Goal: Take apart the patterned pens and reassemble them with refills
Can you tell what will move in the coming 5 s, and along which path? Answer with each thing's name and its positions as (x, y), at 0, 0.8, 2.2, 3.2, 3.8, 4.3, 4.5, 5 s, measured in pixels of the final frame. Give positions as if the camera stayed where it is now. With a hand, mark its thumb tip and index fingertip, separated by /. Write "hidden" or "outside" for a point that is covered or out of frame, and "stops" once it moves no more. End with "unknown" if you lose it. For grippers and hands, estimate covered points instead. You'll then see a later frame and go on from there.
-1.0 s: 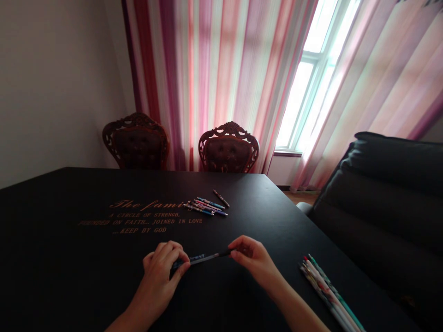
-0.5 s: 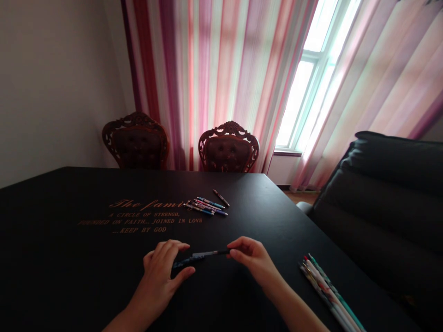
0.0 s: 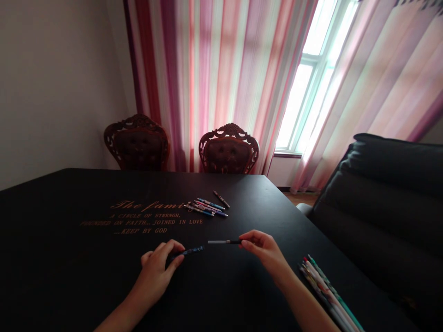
blue patterned pen barrel: (188, 252) (199, 261) (199, 261) (197, 260) (195, 260) (196, 258) (200, 253) (196, 255)
black pen grip section: (236, 242) (225, 255) (224, 260) (221, 258) (221, 258) (222, 256) (225, 249) (219, 259)
left hand: (181, 256)/(184, 253) (192, 264)/(193, 262) (192, 263)/(191, 261) (193, 263)/(192, 261) (192, 261)/(190, 260) (192, 259)/(189, 255) (182, 243)/(191, 249) (182, 242)/(189, 253)
right hand: (241, 241)/(240, 239) (230, 257)/(233, 253) (231, 247)/(232, 269) (227, 255)/(226, 258) (229, 256)/(230, 261) (229, 251)/(231, 264) (232, 248)/(232, 258) (225, 259)/(227, 271)

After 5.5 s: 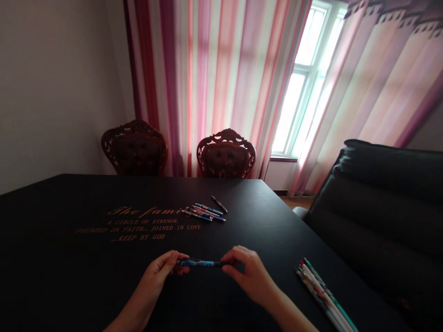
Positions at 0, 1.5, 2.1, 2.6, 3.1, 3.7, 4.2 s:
blue patterned pen barrel: (197, 264) (321, 279) (321, 279) hidden hidden hidden hidden
black pen grip section: (221, 264) (347, 315) (347, 315) hidden hidden hidden hidden
left hand: (181, 251)/(188, 258) (186, 258)/(191, 264) (187, 258)/(196, 267) (187, 260)/(196, 272) (187, 263)/(196, 273) (188, 261)/(196, 273) (181, 253)/(185, 251)
right hand: (223, 268)/(221, 264) outside (361, 330)/(363, 326) (221, 236)/(219, 228) (210, 221)/(209, 214) (222, 218)/(218, 218) (223, 206)/(219, 216)

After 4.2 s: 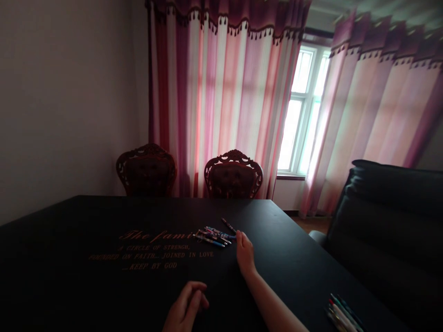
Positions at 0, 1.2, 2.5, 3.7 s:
purple patterned pen barrel: (216, 232) (213, 297) (199, 283) (207, 300)
blue rubber pen grip: (232, 236) (235, 296) (265, 276) (250, 294)
thin ink refill: hidden hidden (253, 293) (222, 312)
left hand: (199, 287)/(202, 284) (206, 292)/(204, 302) (193, 278)/(191, 294) (207, 319)/(210, 319)
right hand: (238, 230)/(234, 241) (239, 288)/(241, 302) (260, 270)/(261, 276) (251, 288)/(248, 289)

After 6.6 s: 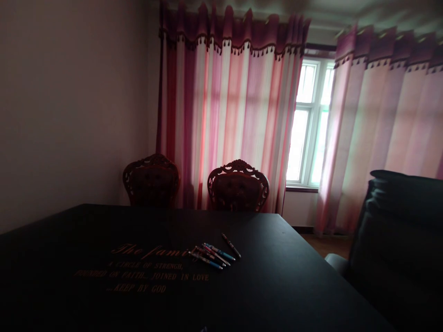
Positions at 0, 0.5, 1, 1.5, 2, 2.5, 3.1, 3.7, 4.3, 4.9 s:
blue rubber pen grip: hidden hidden outside (178, 323) outside outside outside outside outside outside
white pen tip section: hidden hidden hidden (255, 311) outside outside outside outside outside outside

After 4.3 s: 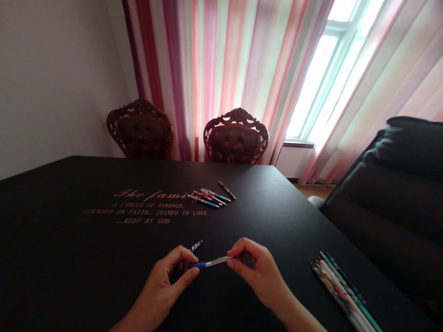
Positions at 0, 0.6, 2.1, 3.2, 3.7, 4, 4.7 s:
blue rubber pen grip: (199, 266) (200, 265) (211, 283) (239, 245) (238, 243) (235, 248) (229, 250)
white pen tip section: (218, 261) (216, 264) hidden (231, 247) (231, 245) (227, 249) (220, 251)
thin ink refill: (211, 261) (211, 261) (211, 261) (208, 265) (207, 252) stops
left hand: (198, 267)/(196, 267) (202, 266)/(200, 261) (213, 288)/(204, 292) (188, 265)/(193, 267) (187, 255)/(186, 255) (188, 256)/(188, 256) (199, 267)/(196, 248)
right hand: (227, 260)/(230, 258) (222, 267)/(226, 265) (214, 284)/(221, 281) (245, 243)/(243, 242) (244, 244)/(244, 242) (240, 247)/(239, 245) (235, 251)/(234, 249)

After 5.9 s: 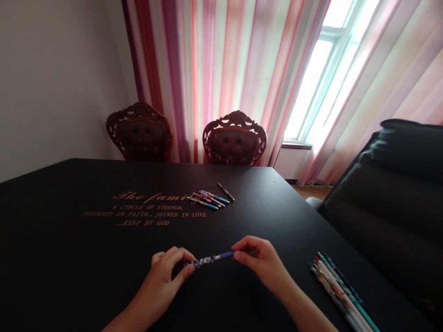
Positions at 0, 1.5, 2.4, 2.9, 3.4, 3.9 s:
purple patterned pen barrel: (197, 264) (195, 262) (197, 256) (193, 258) (219, 238) (348, 272)
blue rubber pen grip: (227, 255) (223, 257) (224, 254) (221, 259) (247, 246) (375, 305)
left hand: (194, 266)/(195, 267) (196, 263)/(196, 263) (178, 246)/(186, 253) (174, 243)/(182, 254) (183, 241)/(196, 244) (191, 252)/(198, 251)
right hand: (232, 255)/(232, 252) (228, 257)/(233, 265) (230, 255)/(230, 263) (226, 261)/(228, 268) (256, 250)/(256, 252) (391, 315)/(383, 315)

